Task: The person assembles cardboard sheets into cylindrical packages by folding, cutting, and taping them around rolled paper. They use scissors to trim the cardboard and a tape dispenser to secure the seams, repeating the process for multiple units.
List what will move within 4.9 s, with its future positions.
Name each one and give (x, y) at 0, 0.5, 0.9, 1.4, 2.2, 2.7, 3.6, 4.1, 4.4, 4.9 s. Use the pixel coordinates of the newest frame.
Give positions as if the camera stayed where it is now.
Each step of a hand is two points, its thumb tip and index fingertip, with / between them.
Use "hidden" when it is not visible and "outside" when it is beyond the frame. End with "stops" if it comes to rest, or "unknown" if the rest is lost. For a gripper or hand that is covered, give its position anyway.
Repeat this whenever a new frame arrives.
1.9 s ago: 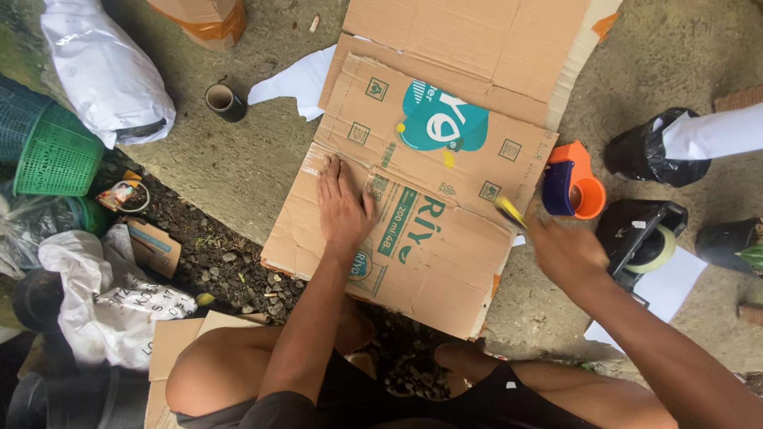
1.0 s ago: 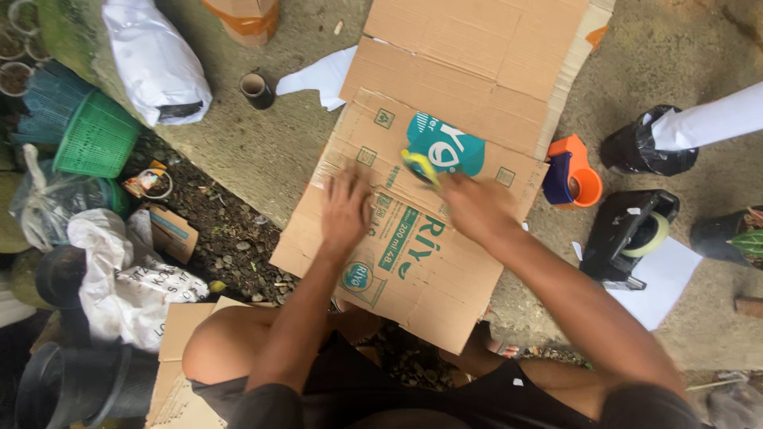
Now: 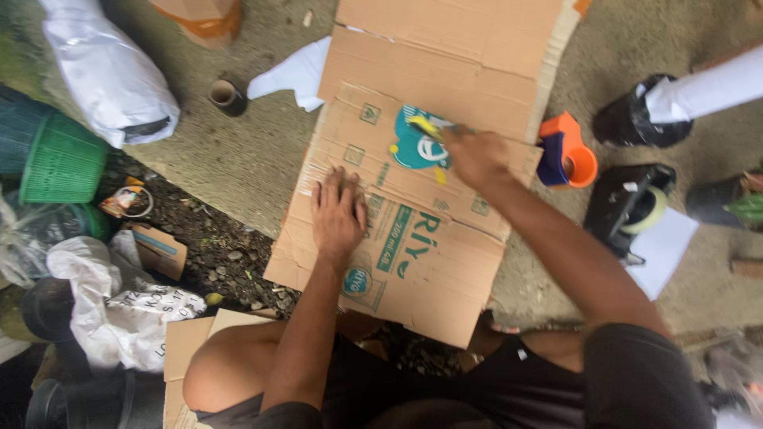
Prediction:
yellow-handled scissors: (429, 129) (560, 233) (547, 243) (551, 236) stops
cardboard sheet with teal RIYO print: (403, 212) (403, 212) (404, 193) (398, 162) (395, 159) (403, 157) (398, 167) (398, 162) stops
left hand: (360, 199)/(354, 173) (377, 229)/(369, 204) (371, 307)/(393, 287) (392, 264)/(395, 259) (411, 234)/(406, 228) (405, 251)/(409, 236) (400, 243)/(407, 224) (401, 229)/(403, 199) (407, 201)/(395, 195) (402, 219)/(399, 199)
right hand: (456, 145)/(450, 135) (572, 252)/(578, 238) (508, 261)/(520, 244) (428, 291)/(432, 276) (417, 260)/(425, 233) (424, 251)/(421, 233) (413, 241)/(435, 218) (411, 224)/(417, 208) (407, 227)/(424, 195) (415, 223)/(428, 205)

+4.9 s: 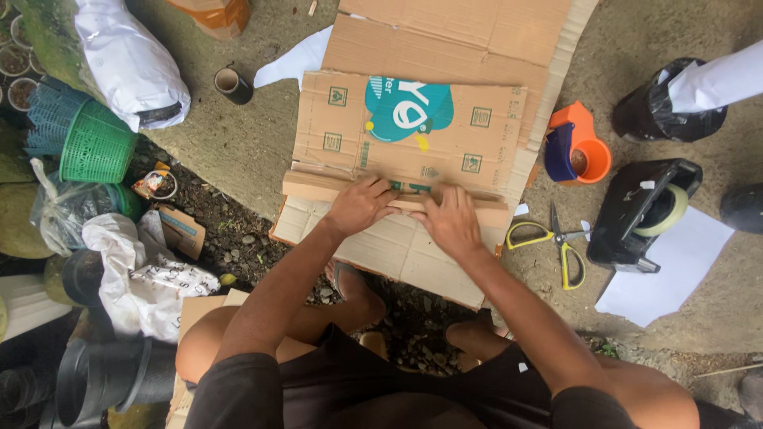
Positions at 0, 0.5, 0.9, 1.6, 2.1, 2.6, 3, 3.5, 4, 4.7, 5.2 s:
cardboard sheet with teal RIYO print: (405, 151) (406, 139) (406, 136) (403, 144) (402, 139) (404, 134) (405, 128) (405, 125) (401, 131) (406, 182) (387, 149)
left hand: (401, 211)/(400, 191) (404, 183)/(399, 160) (402, 191)/(397, 152) (374, 161)/(353, 147) (377, 145)/(348, 128) (391, 143)/(362, 131) (383, 118)/(372, 109) (380, 95)/(373, 103) (394, 163)/(374, 118) (370, 149)/(369, 133) (291, 147)/(280, 138)
right hand: (415, 216)/(429, 197) (414, 176)/(436, 169) (419, 175)/(434, 158) (429, 164)/(449, 163) (432, 177)/(453, 160) (437, 147)/(452, 141) (442, 117)/(452, 121) (441, 111)/(456, 117) (428, 157)/(446, 128) (416, 241)/(426, 192) (442, 238)/(438, 221)

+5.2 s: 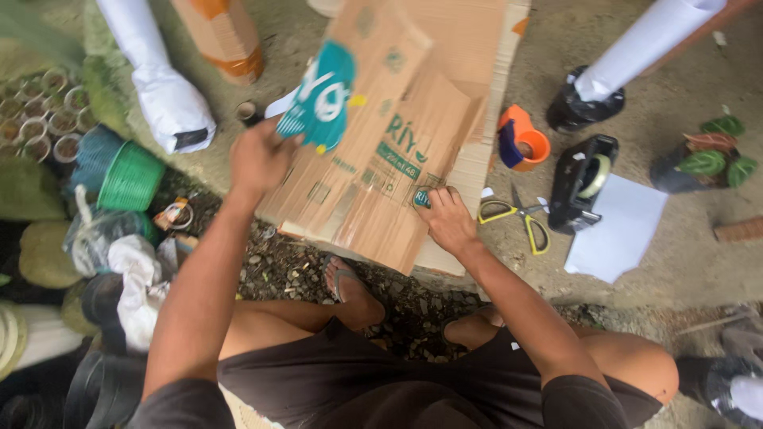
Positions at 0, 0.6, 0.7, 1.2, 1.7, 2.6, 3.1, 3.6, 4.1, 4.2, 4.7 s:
cardboard sheet with teal RIYO print: (372, 143) (375, 182) (372, 179) (360, 171) (396, 165) (383, 165) (385, 159) (378, 167) (376, 163) (374, 162) (370, 168)
white paper roll with black plastic-wrapped pot: (614, 66) (614, 66) (611, 76) (594, 85) (512, 106) (373, 193) (377, 186) (374, 194) (367, 190) (367, 187) (370, 177)
left hand: (298, 141)/(289, 136) (313, 213)/(312, 196) (311, 213)/(310, 196) (318, 220)/(315, 207) (363, 220)/(356, 208) (387, 244)/(371, 231) (396, 247)/(374, 217) (401, 254)/(423, 208) (405, 248)/(431, 200) (409, 244)/(431, 197) (436, 215)/(440, 180)
right hand: (426, 220)/(421, 205) (523, 139)/(589, 115) (543, 115)/(633, 104) (560, 100)/(634, 84) (504, 172)/(513, 118) (409, 237)/(432, 185) (412, 226)/(434, 185) (426, 253)/(437, 193) (428, 261)/(437, 192) (427, 251)/(434, 192) (444, 220)/(439, 186)

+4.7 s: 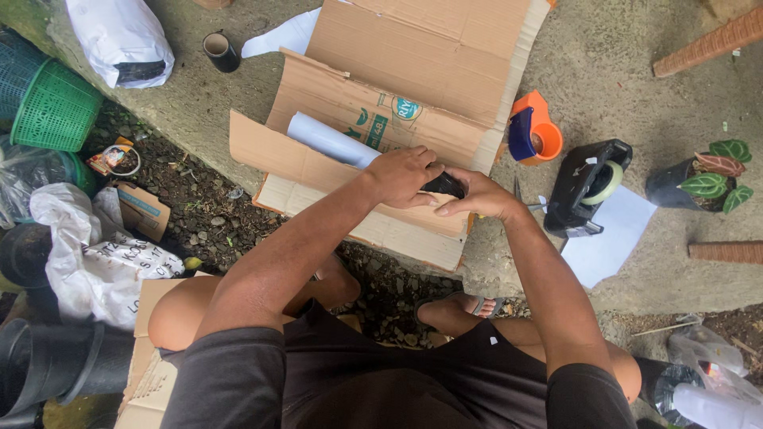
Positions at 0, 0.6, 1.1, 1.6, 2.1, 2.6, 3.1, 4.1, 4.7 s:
cardboard sheet with teal RIYO print: (364, 143) (346, 150) (353, 150) (350, 157) (349, 161) (352, 161) (352, 170) (348, 185) (343, 189)
white paper roll with black plastic-wrapped pot: (364, 155) (346, 139) (351, 133) (346, 135) (340, 136) (341, 136) (338, 141) (349, 176) (341, 182)
orange and blue handheld tape dispenser: (533, 130) (533, 130) (533, 130) (533, 130) (533, 130) (533, 130) (533, 130) (516, 201) (443, 185)
left hand: (430, 206)/(438, 167) (438, 157)/(422, 140) (410, 207)/(428, 134) (409, 198)/(416, 134) (412, 204)/(412, 138) (410, 207)/(411, 145) (409, 212)/(412, 158) (415, 221)/(427, 176) (411, 226)/(409, 180)
right hand: (438, 214)/(436, 172) (426, 207)/(438, 135) (442, 166)/(440, 121) (425, 123)/(418, 120) (423, 132)/(415, 123) (430, 149)/(415, 136) (428, 165)/(421, 147) (564, 215)/(543, 211) (465, 157)/(453, 178)

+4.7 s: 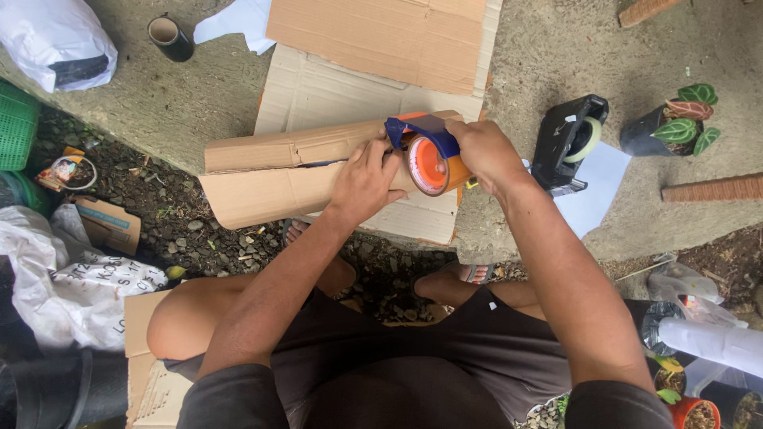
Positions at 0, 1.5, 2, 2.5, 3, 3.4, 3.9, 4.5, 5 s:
white paper roll with black plastic-wrapped pot: (324, 163) (319, 172) (337, 184) (356, 197) (357, 186) (357, 186) (357, 186) (358, 183) (298, 183)
orange and blue handheld tape dispenser: (429, 154) (455, 170) (444, 182) (451, 200) (452, 184) (458, 173) (456, 178) stops
left hand: (401, 200)/(395, 154) (411, 191)/(405, 145) (394, 195)/(409, 155) (419, 156)/(401, 161) (420, 133)/(419, 159) (418, 152)/(425, 155) (418, 128)/(409, 129) (403, 140)/(413, 133) (400, 190)/(410, 159)
right hand: (449, 123)/(438, 146) (491, 167)/(471, 182) (477, 183)/(460, 198) (480, 196)/(465, 207) (478, 180)/(469, 199) (482, 167)/(476, 187) (475, 174)/(480, 200) (470, 176)/(468, 196) (468, 177)/(461, 196)

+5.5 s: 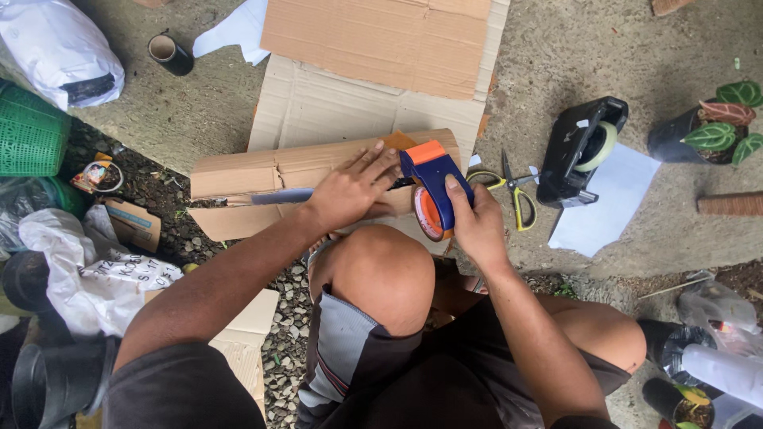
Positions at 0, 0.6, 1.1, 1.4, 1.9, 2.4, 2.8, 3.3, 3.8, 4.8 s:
cardboard sheet with teal RIYO print: (322, 187) (322, 189) (326, 190) (327, 191) (328, 189) (331, 185) (327, 182) (328, 147) (327, 146) (329, 139)
orange and blue handheld tape dispenser: (436, 188) (432, 189) (427, 191) (419, 215) (415, 266) (406, 274) (406, 262) (409, 199) (409, 199) (415, 226)
left hand: (389, 212)/(394, 169) (386, 202)/(377, 192) (391, 195)/(384, 187) (383, 188)/(385, 183) (383, 189)/(386, 184) (385, 180)/(375, 177) (390, 175)/(372, 170) (386, 112)/(372, 107) (370, 186)/(398, 112) (375, 171)/(395, 93)
right hand: (452, 180)/(454, 203) (448, 179)/(454, 202) (440, 176)/(438, 200) (429, 210)/(426, 226) (422, 278)/(426, 287) (415, 284)/(413, 292) (414, 268)/(413, 277) (417, 207)/(420, 222) (418, 205)/(417, 219) (423, 234)/(426, 244)

